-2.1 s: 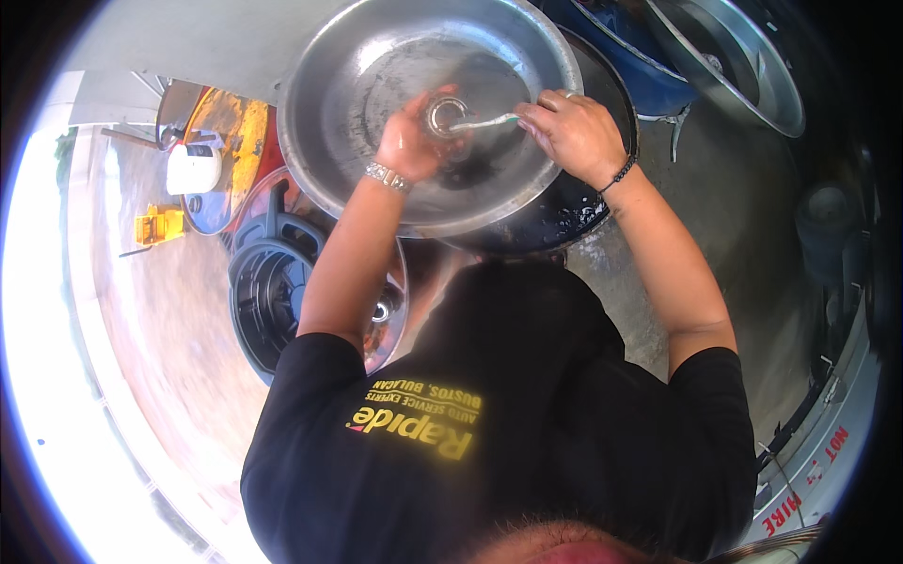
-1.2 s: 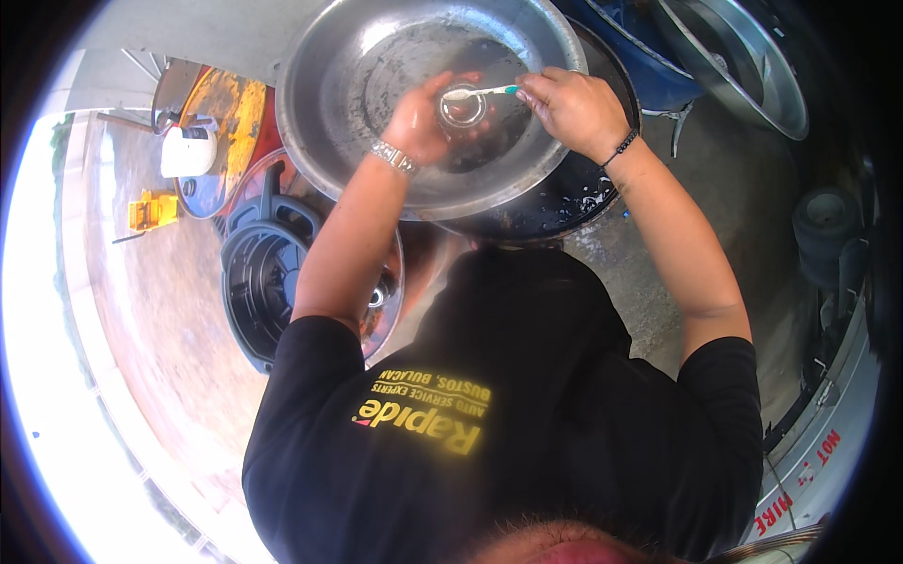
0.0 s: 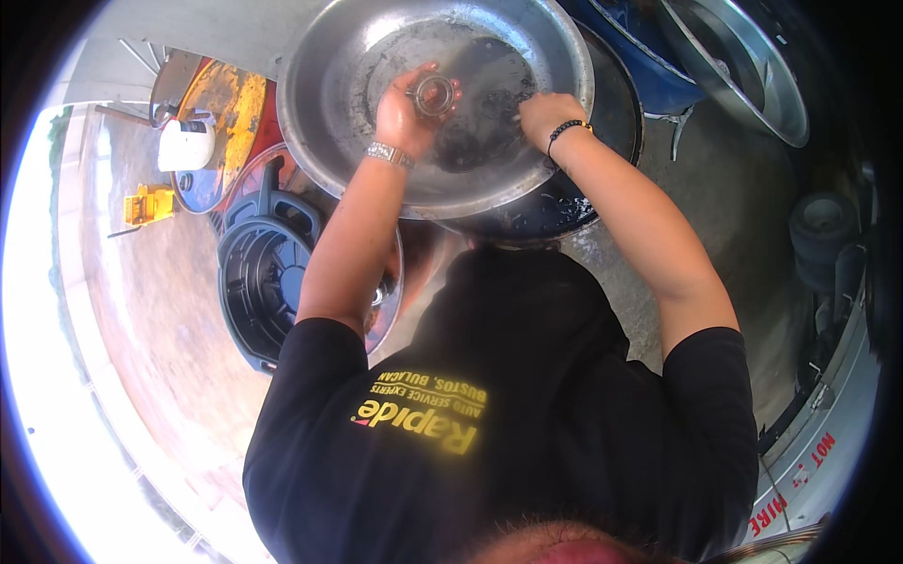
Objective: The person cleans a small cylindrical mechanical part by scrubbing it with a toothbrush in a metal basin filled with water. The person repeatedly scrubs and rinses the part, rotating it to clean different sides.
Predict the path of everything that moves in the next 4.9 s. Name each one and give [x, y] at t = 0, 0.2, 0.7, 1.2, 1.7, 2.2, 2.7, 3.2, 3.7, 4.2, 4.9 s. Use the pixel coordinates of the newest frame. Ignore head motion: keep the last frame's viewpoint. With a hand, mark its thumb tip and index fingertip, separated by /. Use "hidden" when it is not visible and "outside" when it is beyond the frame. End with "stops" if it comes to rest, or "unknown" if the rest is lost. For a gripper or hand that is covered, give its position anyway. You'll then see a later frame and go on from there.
small metal roller bearing: [433, 94] [430, 95] [452, 80] [463, 84] [466, 99] [455, 105] [442, 111] [460, 99] [461, 96] [432, 100] [436, 97]
white and teal toothbrush: [521, 107] [523, 105] [487, 108] [501, 110] [522, 103] [542, 89] [528, 109] [505, 102] [516, 114] [511, 96] [492, 114]
left hand: [415, 72]/[435, 66] [409, 71]/[430, 64] [414, 63]/[437, 47] [424, 63]/[449, 52] [435, 70]/[462, 63] [435, 84]/[454, 78] [417, 90]/[439, 83] [423, 88]/[447, 77] [427, 86]/[450, 72] [402, 85]/[427, 75] [399, 82]/[416, 75]
right hand: [536, 117]/[535, 120] [544, 111]/[542, 110] [511, 132]/[500, 106] [530, 132]/[509, 110] [566, 102]/[528, 92] [567, 92]/[553, 87] [543, 98]/[538, 97] [541, 130]/[519, 105] [547, 144]/[530, 116] [534, 105]/[530, 104] [520, 138]/[506, 117]

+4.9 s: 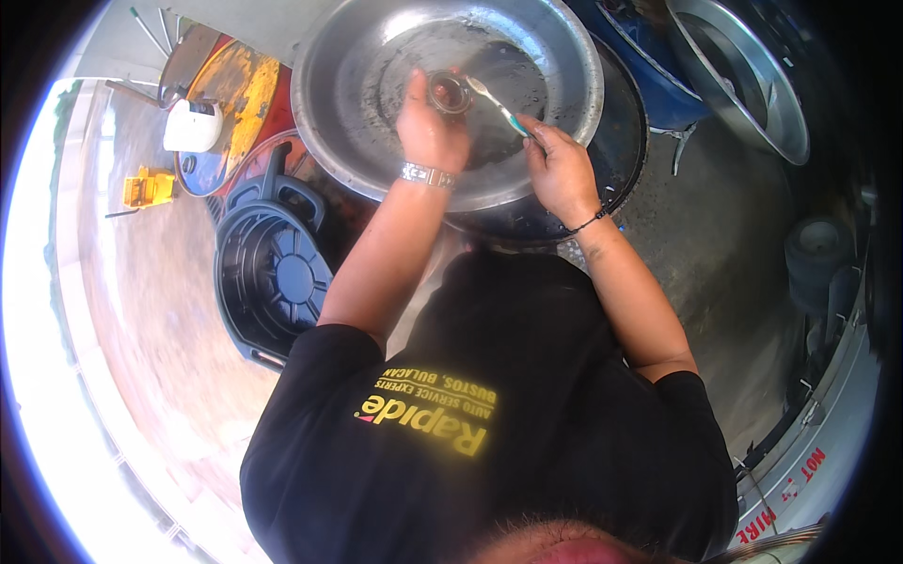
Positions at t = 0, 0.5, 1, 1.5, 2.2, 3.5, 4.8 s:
small metal roller bearing: [450, 93] [471, 89] [471, 89] [488, 87] [480, 97] [495, 124] [481, 138]
white and teal toothbrush: [505, 113] [518, 102] [532, 106] [523, 110] [519, 118] [609, 140] [600, 151]
left hand: [416, 75]/[432, 70] [435, 66]/[459, 64] [433, 62]/[466, 60] [476, 65]/[491, 68] [463, 71]/[471, 75] [483, 123]/[484, 116] [477, 131]/[482, 118]
right hand: [530, 139]/[518, 117] [546, 134]/[535, 110] [561, 139]/[547, 112] [561, 142]/[547, 119] [555, 148]/[540, 120] [629, 170]/[622, 153] [617, 177]/[612, 159]

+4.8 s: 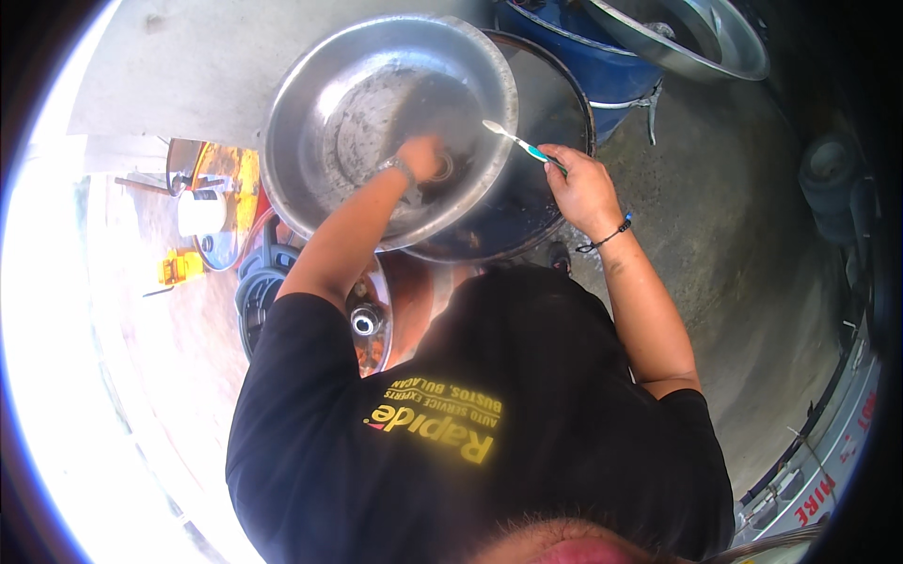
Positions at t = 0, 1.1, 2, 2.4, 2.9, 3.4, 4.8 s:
small metal roller bearing: [440, 165] [393, 134] [410, 144] [417, 141] [394, 143] [405, 142] [406, 138]
white and teal toothbrush: [525, 145] [430, 147] [489, 129] [482, 138] [456, 117] [440, 141] [433, 137]
left hand: [434, 160]/[436, 147] [375, 128]/[381, 118] [389, 125]/[391, 119] [399, 125]/[401, 119] [369, 131]/[384, 118] [376, 131]/[397, 119] [393, 138]/[384, 118]
right hand: [549, 165]/[541, 149] [466, 161]/[455, 143] [514, 149]/[510, 134] [511, 156]/[505, 144] [470, 129]/[473, 131] [477, 149]/[456, 133] [465, 159]/[451, 140]

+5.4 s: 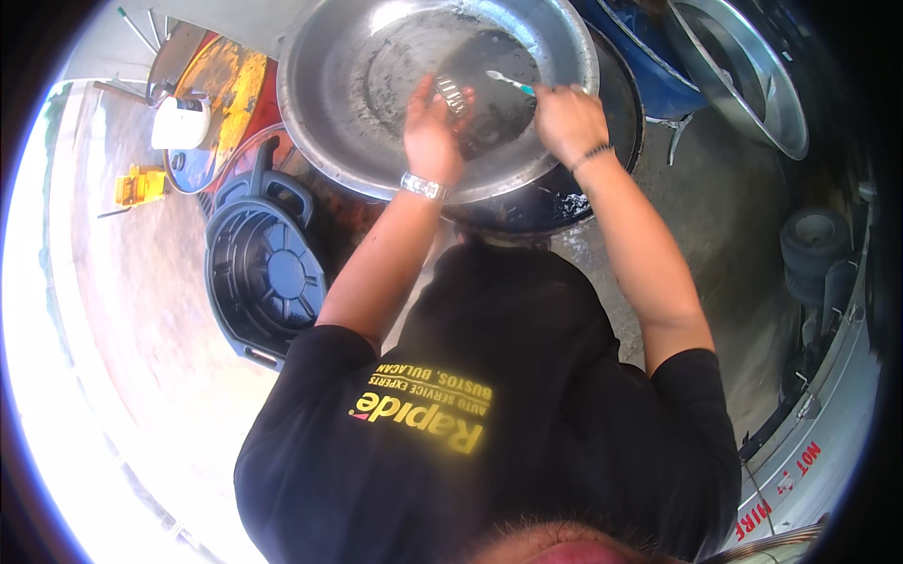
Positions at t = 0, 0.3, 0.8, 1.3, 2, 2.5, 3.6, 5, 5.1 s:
small metal roller bearing: [451, 96] [444, 97] [459, 96] [473, 99] [483, 100] [479, 94] [461, 96] [478, 104] [479, 105]
white and teal toothbrush: [519, 86] [522, 98] [511, 114] [525, 106] [528, 101] [522, 103] [517, 91] [519, 103] [517, 104]
left hand: [432, 94]/[430, 76] [429, 93]/[423, 78] [440, 92]/[437, 74] [448, 91]/[451, 79] [465, 98]/[453, 73] [481, 110]/[455, 70] [472, 115]/[432, 80] [486, 123]/[443, 79] [486, 126]/[443, 78]
right hand: [541, 102]/[537, 93] [544, 110]/[541, 115] [525, 124]/[533, 139] [534, 111]/[540, 131] [537, 109]/[545, 135] [533, 113]/[546, 134] [534, 107]/[532, 103] [533, 123]/[533, 116] [535, 123]/[535, 115]

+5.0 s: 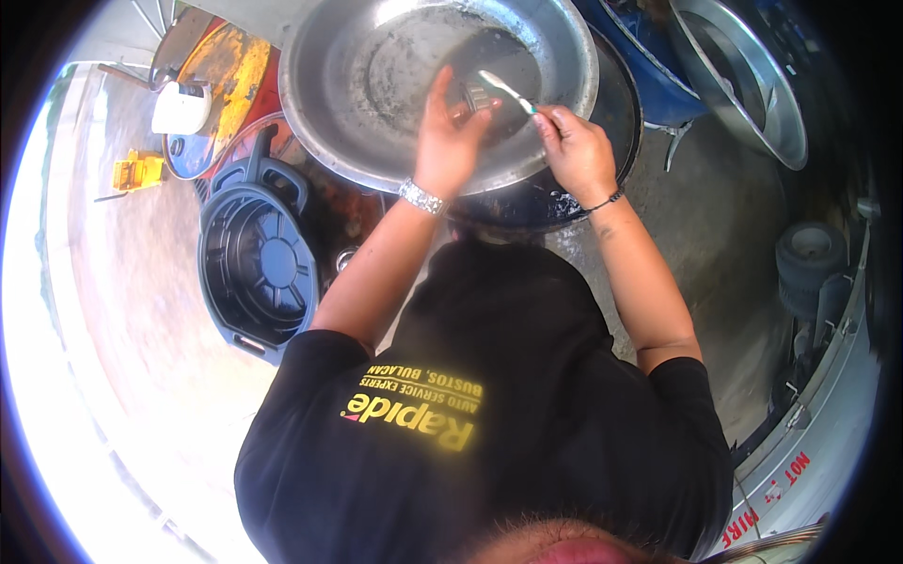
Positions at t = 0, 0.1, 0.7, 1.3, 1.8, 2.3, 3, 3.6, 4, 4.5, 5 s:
small metal roller bearing: [478, 99] [479, 99] [482, 100] [477, 98] [453, 99] [459, 91] [476, 88] [486, 98] [481, 96] [474, 97] [483, 95]
white and teal toothbrush: [519, 99] [517, 100] [525, 99] [511, 107] [517, 86] [519, 92] [525, 91] [534, 93] [515, 76] [556, 84] [536, 101]
left hand: [485, 118]/[445, 73] [485, 120]/[445, 71] [490, 114]/[452, 70] [479, 110]/[446, 73] [460, 111]/[429, 81] [471, 110]/[430, 70] [488, 112]/[442, 61] [491, 124]/[480, 62] [483, 133]/[510, 118] [487, 133]/[467, 66] [482, 134]/[503, 75]
right hand: [531, 120]/[532, 113] [534, 120]/[534, 112] [541, 118]/[542, 112] [535, 122]/[539, 117] [536, 99]/[535, 106] [527, 109]/[530, 110] [523, 109]/[530, 115] [543, 100]/[555, 108] [532, 95]/[534, 99] [561, 89]/[568, 88] [547, 103]/[558, 86]

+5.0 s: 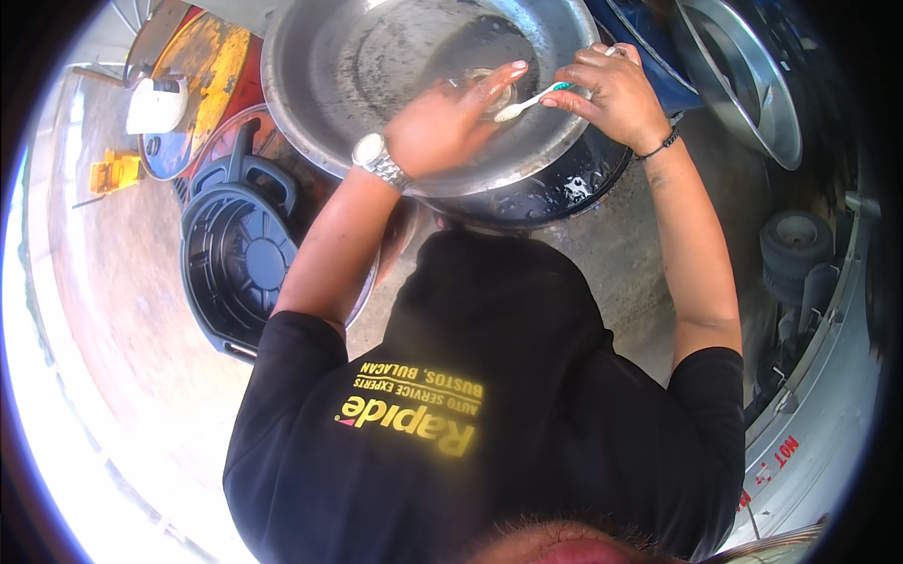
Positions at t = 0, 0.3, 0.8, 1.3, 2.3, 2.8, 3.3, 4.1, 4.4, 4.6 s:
small metal roller bearing: [487, 89] [492, 92] [496, 98] [482, 101] [476, 113] [460, 94] [456, 99] [483, 113] [468, 95] [475, 106]
white and teal toothbrush: [542, 96] [555, 95] [581, 65] [512, 72] [527, 90] [548, 84] [541, 79] [547, 89] [556, 77] [538, 84]
left hand: [484, 128]/[512, 68] [490, 134]/[533, 82] [478, 131]/[510, 70] [480, 134]/[485, 73] [467, 139]/[495, 76] [474, 98]/[451, 61] [465, 128]/[466, 55] [460, 150]/[535, 154] [458, 134]/[515, 107] [486, 139]/[495, 85]
right hand: [554, 99]/[566, 80] [561, 105]/[571, 83] [586, 75]/[597, 67] [532, 75]/[533, 81] [547, 85]/[562, 71] [560, 68]/[560, 71] [553, 85]/[565, 74] [557, 99]/[568, 70] [571, 82]/[577, 82] [561, 85]/[559, 81]

